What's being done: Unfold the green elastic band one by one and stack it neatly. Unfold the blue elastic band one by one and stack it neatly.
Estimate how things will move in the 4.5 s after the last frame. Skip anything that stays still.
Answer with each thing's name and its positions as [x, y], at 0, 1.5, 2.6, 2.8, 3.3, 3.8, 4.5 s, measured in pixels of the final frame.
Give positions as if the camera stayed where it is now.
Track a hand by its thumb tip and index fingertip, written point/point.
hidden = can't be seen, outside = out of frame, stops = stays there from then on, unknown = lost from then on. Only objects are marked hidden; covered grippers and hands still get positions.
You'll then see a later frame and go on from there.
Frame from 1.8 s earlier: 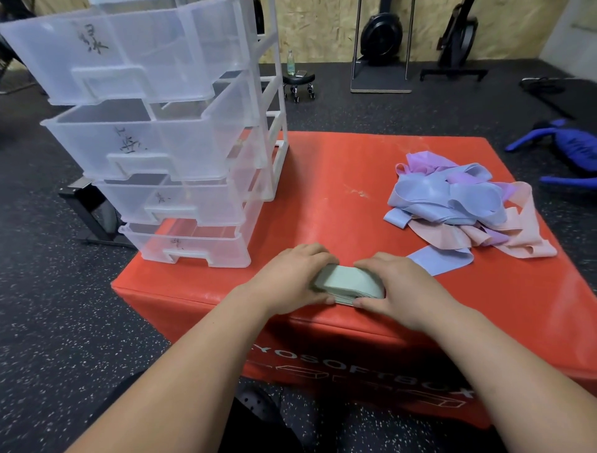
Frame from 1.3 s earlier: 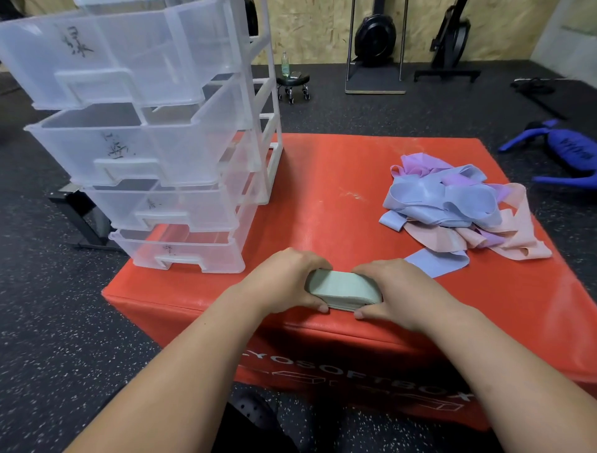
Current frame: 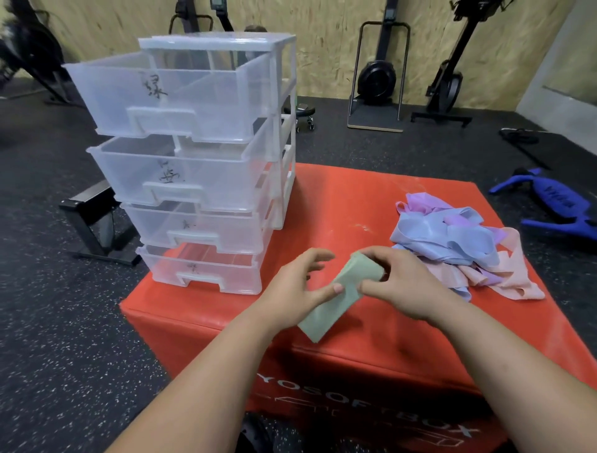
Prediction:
stack of green elastic bands: [340, 297] [315, 232] stops
blue elastic band: [445, 300] [445, 300] [445, 300] [445, 300] [451, 298] [464, 283] [426, 275]
left hand: [343, 286]/[334, 259] [314, 230]/[307, 219] [394, 311]/[391, 283] [401, 318]/[401, 292] [407, 307]/[406, 302] [427, 272]/[438, 259] [414, 268]/[410, 273]
right hand: [363, 289]/[352, 266] [316, 218]/[316, 207] [442, 309]/[436, 294] [461, 315]/[460, 297] [466, 301]/[461, 293] [432, 288]/[426, 267] [430, 248]/[437, 252]

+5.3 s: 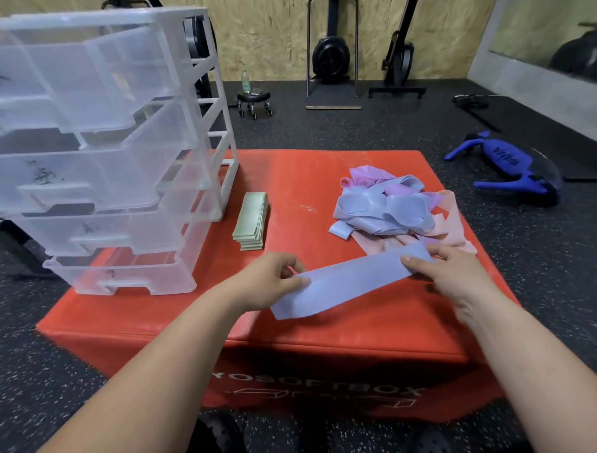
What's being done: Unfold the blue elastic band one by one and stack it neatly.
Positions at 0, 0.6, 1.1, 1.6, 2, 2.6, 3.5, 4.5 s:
blue elastic band: [351, 279] [356, 292] [359, 308] stops
blue elastic band: hidden hidden [387, 206] [379, 204] [365, 213] [358, 220] [349, 232] [361, 299]
left hand: [309, 279]/[304, 282] [282, 282]/[285, 270] [297, 278]/[299, 261] [330, 255]/[332, 243] [352, 224]/[345, 197] [343, 223]/[342, 208] [324, 253]/[313, 254] [287, 285]/[290, 276]
right hand: [400, 258]/[408, 251] [424, 297]/[428, 293] [415, 275]/[423, 264] [396, 230]/[389, 217] [376, 216]/[372, 206] [362, 224]/[358, 204] [378, 213]/[379, 209] [432, 300]/[444, 302]

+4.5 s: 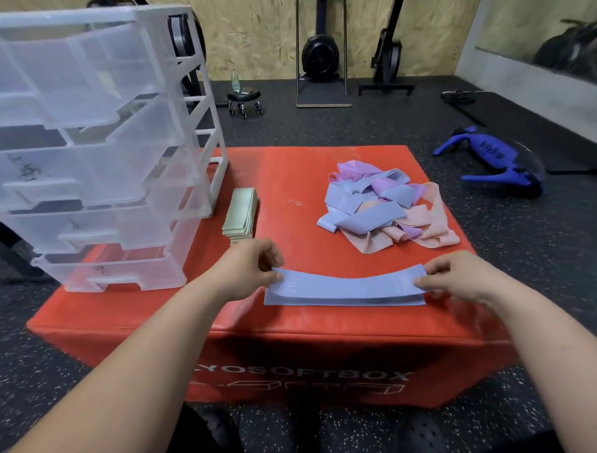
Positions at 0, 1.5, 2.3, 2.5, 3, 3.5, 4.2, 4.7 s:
blue elastic band: hidden [369, 216] [349, 199] [354, 197] [339, 215] [330, 218] [328, 201] [337, 199]
left hand: [275, 276]/[277, 267] [302, 258]/[302, 240] [317, 232]/[316, 222] [327, 223]/[326, 214] [325, 230]/[328, 219] [323, 220]/[320, 210] [287, 188]/[283, 178] [280, 189]/[276, 179]
right hand: [415, 286]/[427, 287] [379, 240]/[377, 230] [364, 203]/[359, 198] [369, 199]/[364, 191] [348, 234]/[357, 229] [328, 226]/[331, 221] [364, 216]/[366, 210] [388, 206]/[388, 205]

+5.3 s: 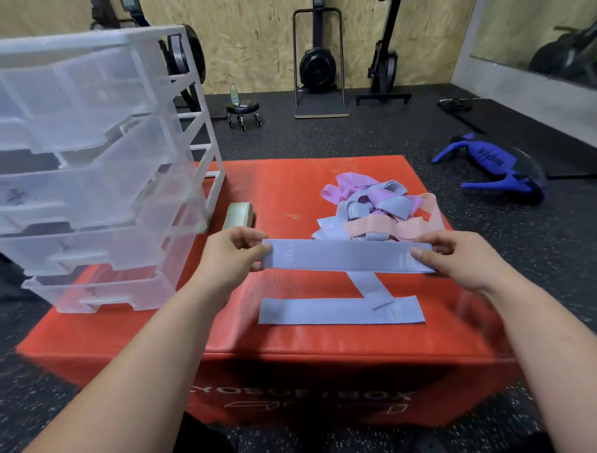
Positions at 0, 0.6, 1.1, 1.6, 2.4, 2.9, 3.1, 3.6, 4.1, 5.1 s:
blue elastic band: [347, 256] [342, 312] [342, 312] [341, 313] [354, 312] [341, 313] stops
blue elastic band: [362, 278] [362, 278] [362, 278] [362, 278] [350, 252] [353, 259] [353, 259] [352, 258] [342, 256] [356, 253]
left hand: [267, 248]/[264, 241] [267, 302]/[268, 293] [275, 305]/[272, 292] [276, 330]/[281, 299] [304, 324]/[309, 297] [274, 331]/[283, 298] [276, 331]/[285, 294] [308, 284]/[308, 266] [335, 256]/[335, 256] [291, 254]/[291, 244]
right hand: [413, 254]/[412, 245] [411, 308]/[415, 298] [406, 326]/[404, 296] [409, 331]/[398, 298] [383, 271]/[387, 263] [420, 332]/[401, 299] [415, 333]/[401, 301] [386, 283]/[386, 279] [355, 256]/[349, 238] [415, 242]/[417, 235]

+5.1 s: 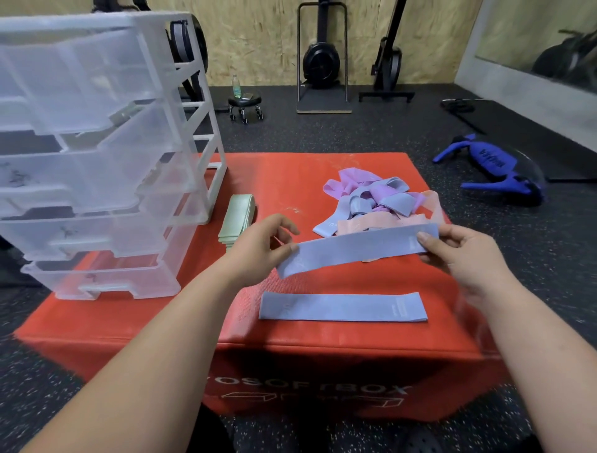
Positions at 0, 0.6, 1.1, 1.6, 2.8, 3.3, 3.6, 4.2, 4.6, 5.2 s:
blue elastic band: [359, 247] [347, 283] [343, 305] [342, 306] [338, 309] stops
blue elastic band: [336, 217] [336, 217] [336, 217] [336, 217] [336, 217] [335, 215] [338, 206] [321, 229] [316, 222] [320, 207]
left hand: [294, 246]/[295, 236] [273, 281]/[272, 268] [271, 295]/[279, 286] [276, 320]/[281, 282] [298, 267]/[294, 250] [305, 246]/[304, 237] [307, 231]/[304, 236] [314, 239]/[312, 238] [298, 213]/[298, 209] [257, 190]/[260, 183]
right hand: [419, 238]/[420, 230] [417, 279]/[423, 282] [407, 303]/[411, 289] [417, 332]/[405, 293] [360, 262]/[357, 246] [328, 237]/[335, 235] [329, 225]/[333, 229] [317, 247]/[311, 231] [326, 224]/[331, 225] [375, 219]/[379, 217]

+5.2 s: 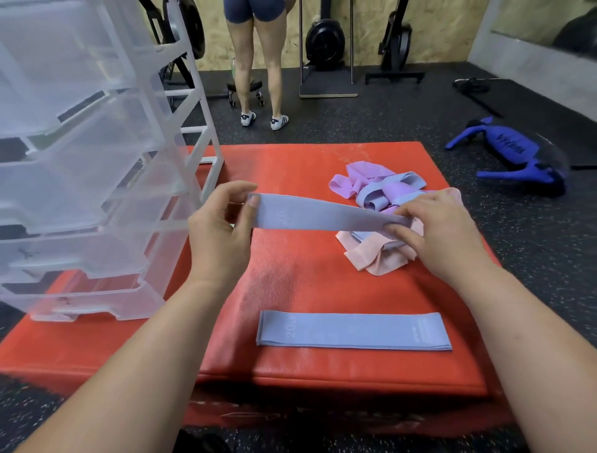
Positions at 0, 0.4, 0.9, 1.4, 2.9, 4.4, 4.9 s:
blue elastic band: [326, 216] [354, 264] [351, 316] [355, 330] stops
blue elastic band: hidden [371, 230] [371, 230] [371, 230] [371, 230] [386, 223] [366, 232]
left hand: [251, 198]/[255, 190] [259, 243]/[262, 242] [257, 301]/[267, 291] [262, 312]/[277, 301] [297, 308]/[282, 296] [345, 243]/[347, 231] [352, 231]/[352, 222]
right hand: [391, 228]/[396, 225] [425, 277]/[426, 258] [434, 316]/[435, 302] [429, 332]/[433, 315] [415, 303]/[414, 285] [403, 228]/[403, 214] [368, 244]/[367, 221]

